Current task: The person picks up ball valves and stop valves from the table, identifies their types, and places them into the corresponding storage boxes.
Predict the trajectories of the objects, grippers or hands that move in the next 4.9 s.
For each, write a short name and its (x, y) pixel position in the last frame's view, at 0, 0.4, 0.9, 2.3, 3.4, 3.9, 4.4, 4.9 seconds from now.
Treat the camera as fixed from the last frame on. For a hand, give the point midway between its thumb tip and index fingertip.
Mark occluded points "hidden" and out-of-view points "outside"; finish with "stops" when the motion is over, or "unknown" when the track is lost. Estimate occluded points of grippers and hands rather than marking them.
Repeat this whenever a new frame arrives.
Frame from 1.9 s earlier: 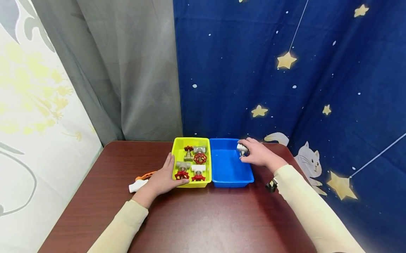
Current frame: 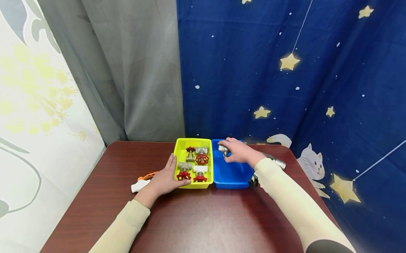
silver ball valve with thin lever: (224, 149) (222, 149) (221, 150) (218, 154) stops
right hand: (217, 152) (216, 152) (214, 152) (212, 157) (212, 158) (212, 159) (212, 157) (213, 156)

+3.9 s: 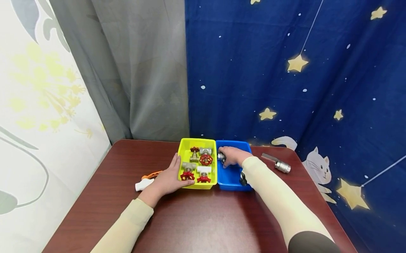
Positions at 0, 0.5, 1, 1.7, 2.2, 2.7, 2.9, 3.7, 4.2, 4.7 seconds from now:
right hand: (216, 160) (216, 158) (217, 156) (224, 151) (241, 152) (255, 153) (258, 154) (268, 153) (274, 156) (274, 159)

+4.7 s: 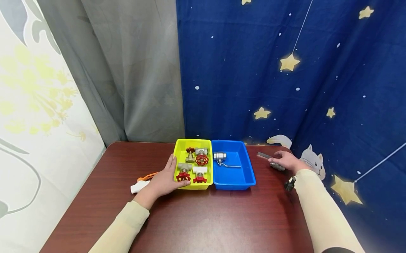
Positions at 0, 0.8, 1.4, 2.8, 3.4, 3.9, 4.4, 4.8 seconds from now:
silver ball valve with gray lever: (277, 165) (277, 163) (276, 163) (276, 163) (275, 163) (274, 160) (273, 157) (271, 155)

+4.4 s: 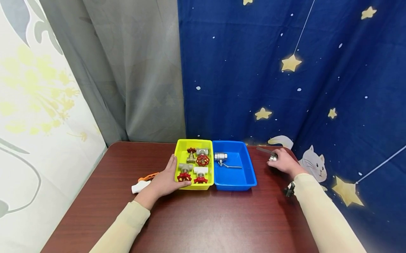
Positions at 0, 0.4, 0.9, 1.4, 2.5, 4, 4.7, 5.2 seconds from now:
silver ball valve with gray lever: (274, 157) (272, 155) (270, 152) (268, 150) (259, 148) (245, 147) (240, 147) (237, 148)
right hand: (267, 159) (266, 155) (263, 152) (261, 151) (252, 148) (237, 147) (233, 147) (230, 147)

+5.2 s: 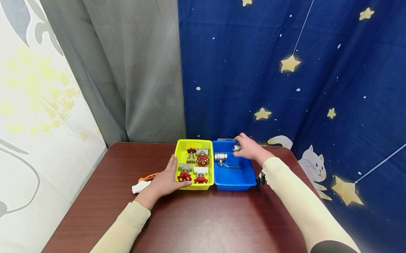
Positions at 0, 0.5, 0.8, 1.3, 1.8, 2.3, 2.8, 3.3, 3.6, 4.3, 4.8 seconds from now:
silver ball valve with gray lever: (237, 148) (236, 148) (236, 149) (235, 151) (234, 153) stops
right hand: (230, 147) (229, 148) (229, 149) (228, 151) (227, 154) (228, 155) stops

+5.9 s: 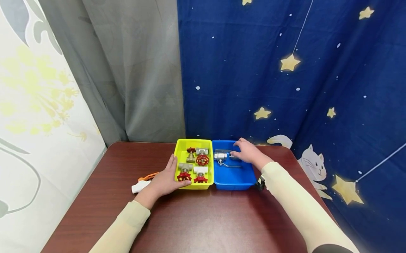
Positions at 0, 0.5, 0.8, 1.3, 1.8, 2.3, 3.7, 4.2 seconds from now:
left hand: (179, 169) (179, 169) (179, 169) (179, 169) (179, 169) (179, 169) (149, 174) (145, 182)
right hand: (229, 150) (239, 155) (241, 161) (241, 167) unknown

